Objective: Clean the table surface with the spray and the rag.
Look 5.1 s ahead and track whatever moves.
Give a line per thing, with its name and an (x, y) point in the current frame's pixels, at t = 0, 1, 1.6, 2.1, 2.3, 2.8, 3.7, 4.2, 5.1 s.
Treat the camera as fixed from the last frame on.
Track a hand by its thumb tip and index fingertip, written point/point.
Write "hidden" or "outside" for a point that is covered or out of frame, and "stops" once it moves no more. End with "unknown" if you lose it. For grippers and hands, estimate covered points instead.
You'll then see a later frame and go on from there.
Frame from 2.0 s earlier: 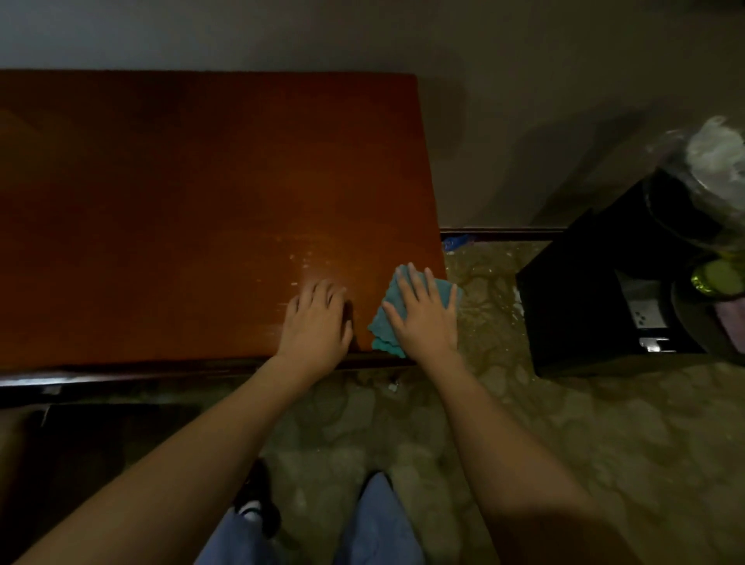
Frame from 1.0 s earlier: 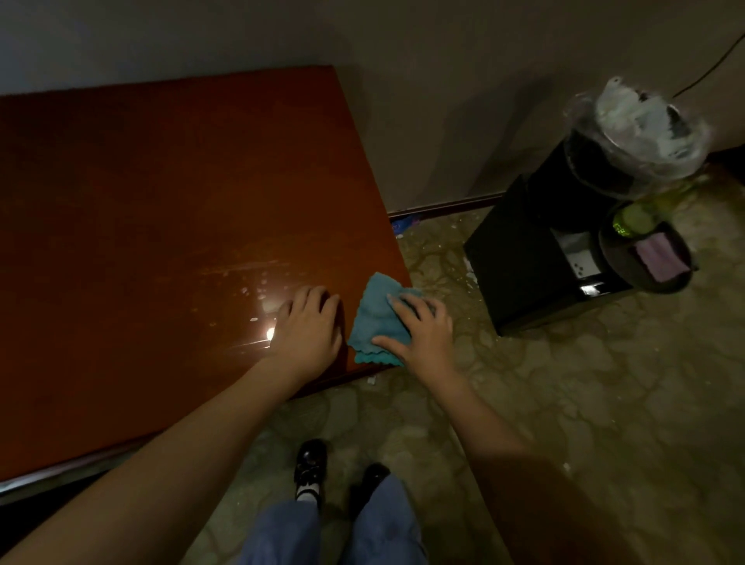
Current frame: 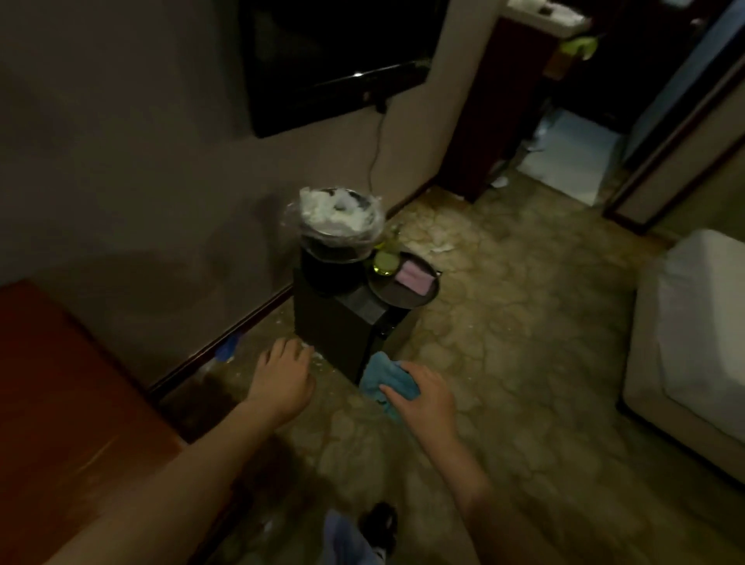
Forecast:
blue cleaning cloth: (387, 381) (420, 254) (401, 268) (396, 272) (397, 271) (398, 272) (411, 273) (409, 277) (450, 234)
pink cleaning cloth: (414, 277) (414, 277) (414, 277) (414, 277) (414, 277) (414, 277) (410, 274) (408, 280) (403, 222)
left hand: (319, 368)/(317, 343) (380, 272)/(375, 264) (385, 288)/(376, 283) (396, 291)/(390, 281) (394, 293)/(389, 281) (387, 297)/(384, 282) (403, 292)/(392, 281) (401, 298)/(393, 286) (374, 260)/(357, 252)
right hand: (382, 385)/(392, 364) (417, 265)/(415, 264) (404, 280)/(397, 282) (420, 312)/(402, 300) (409, 306)/(400, 298) (408, 304)/(400, 298) (415, 279)/(414, 274) (409, 275)/(411, 272) (407, 218)/(420, 210)

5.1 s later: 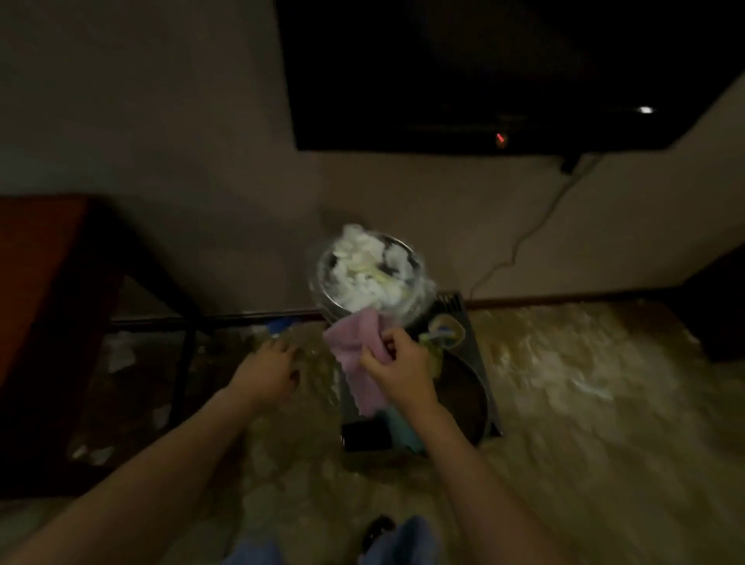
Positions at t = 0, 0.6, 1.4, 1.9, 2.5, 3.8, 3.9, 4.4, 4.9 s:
pink cleaning cloth: (361, 354) outside outside outside outside outside outside outside outside
left hand: (300, 373)/(303, 345) outside outside outside outside outside outside outside outside
right hand: (363, 354)/(381, 358) outside outside outside outside outside outside outside outside

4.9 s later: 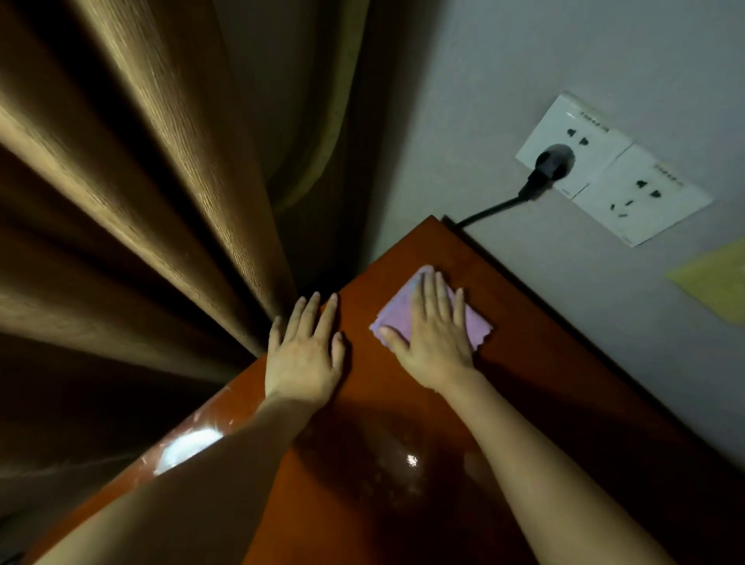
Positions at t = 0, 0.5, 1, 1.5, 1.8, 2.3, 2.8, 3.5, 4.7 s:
pink cleaning cloth: (430, 319) (377, 337) (344, 344) (337, 370) (372, 413) (308, 463) (232, 470) (130, 550) (272, 530)
left hand: (340, 333)/(332, 289) (303, 395)/(290, 351) (293, 413)/(279, 364) (258, 466)/(249, 416) (212, 511)/(200, 450) (190, 551)/(182, 483) outside/(130, 553) outside outside/(166, 546)
right hand: (382, 324)/(419, 275) (326, 353)/(357, 292) (291, 349)/(329, 292) (275, 372)/(325, 314) (312, 432)/(354, 362) (243, 495)/(288, 408) (159, 494)/(212, 406) outside/(115, 486) (204, 554)/(263, 468)

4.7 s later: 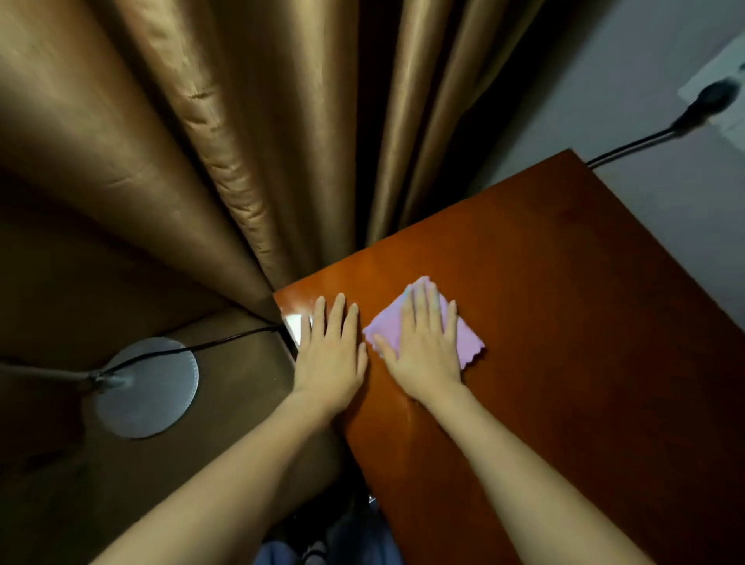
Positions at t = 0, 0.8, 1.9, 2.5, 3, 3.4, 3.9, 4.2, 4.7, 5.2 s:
pink cleaning cloth: (423, 332) (502, 314) (573, 228) (602, 217) (671, 286) (628, 289) (628, 267) (655, 322) (606, 332) (643, 331)
left hand: (360, 352)/(347, 325) (441, 297)/(421, 278) (540, 251)/(518, 215) (561, 255)/(550, 214) (583, 268)/(570, 222) (582, 277)/(575, 233) (579, 292)/(580, 248) (585, 299)/(583, 252) (572, 317)/(563, 273) (521, 342)/(521, 297)
right hand: (379, 329)/(415, 295) (461, 305)/(492, 279) (540, 204)/(582, 187) (572, 194)/(614, 181) (636, 256)/(685, 251) (591, 270)/(622, 257) (595, 239)/(638, 228) (617, 304)/(647, 287) (571, 314)/(596, 299) (612, 293)/(665, 295)

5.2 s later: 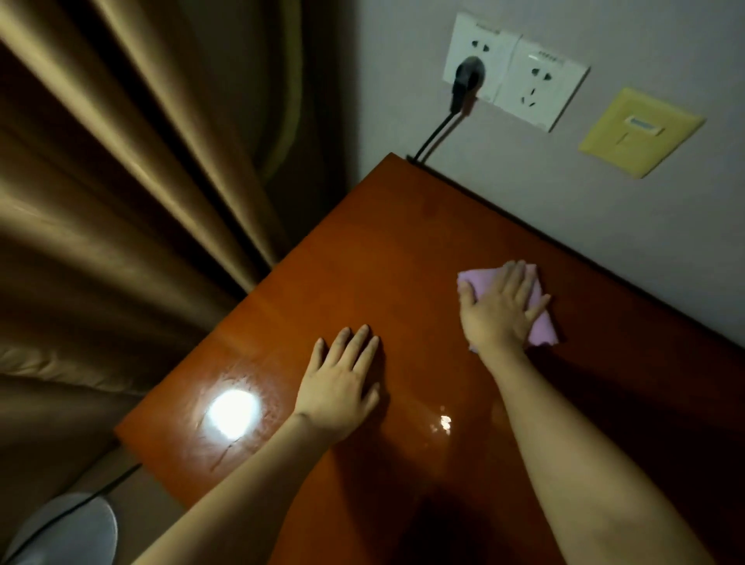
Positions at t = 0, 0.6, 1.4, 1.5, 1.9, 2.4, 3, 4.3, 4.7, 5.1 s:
pink cleaning cloth: (508, 306) (518, 357) (448, 401) (420, 428) (477, 476) outside outside outside (495, 496) (542, 482)
left hand: (385, 374)/(377, 325) (385, 391)/(374, 337) (350, 481)/(339, 420) (347, 485)/(338, 422) (321, 505)/(312, 441) (306, 540)/(293, 470) (273, 555)/(271, 507) outside/(353, 529) (388, 523)/(388, 477) (408, 460)/(405, 416)
right hand: (467, 282)/(516, 264) (476, 327)/(527, 306) (400, 380)/(455, 348) (366, 418)/(414, 371) (426, 444)/(485, 415) outside/(411, 489) outside/(359, 533) outside/(433, 515) (440, 472)/(490, 425) (485, 469)/(526, 417)

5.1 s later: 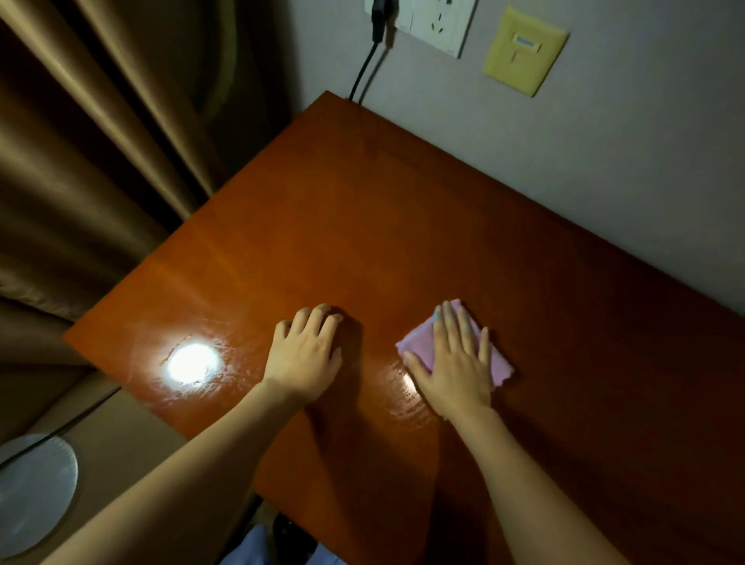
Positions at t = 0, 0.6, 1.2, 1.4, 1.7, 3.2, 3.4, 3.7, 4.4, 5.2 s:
pink cleaning cloth: (454, 354) (460, 330) (453, 310) (492, 277) (451, 248) (479, 216) (534, 257) (520, 218) (530, 236) (511, 258)
left hand: (341, 346)/(340, 314) (377, 307)/(362, 283) (390, 285)/(373, 254) (396, 278)/(380, 243) (397, 278)/(376, 259) (447, 237)/(433, 200) (459, 239)/(446, 200) (473, 247)/(465, 206) (471, 259)/(461, 218) (466, 277)/(458, 235)
right hand: (407, 348)/(443, 307) (417, 331)/(445, 294) (412, 317)/(435, 277) (450, 269)/(483, 240) (411, 239)/(441, 207) (444, 209)/(472, 184) (495, 247)/(527, 234) (485, 201)/(524, 183) (491, 220)/(527, 197) (479, 240)/(510, 217)

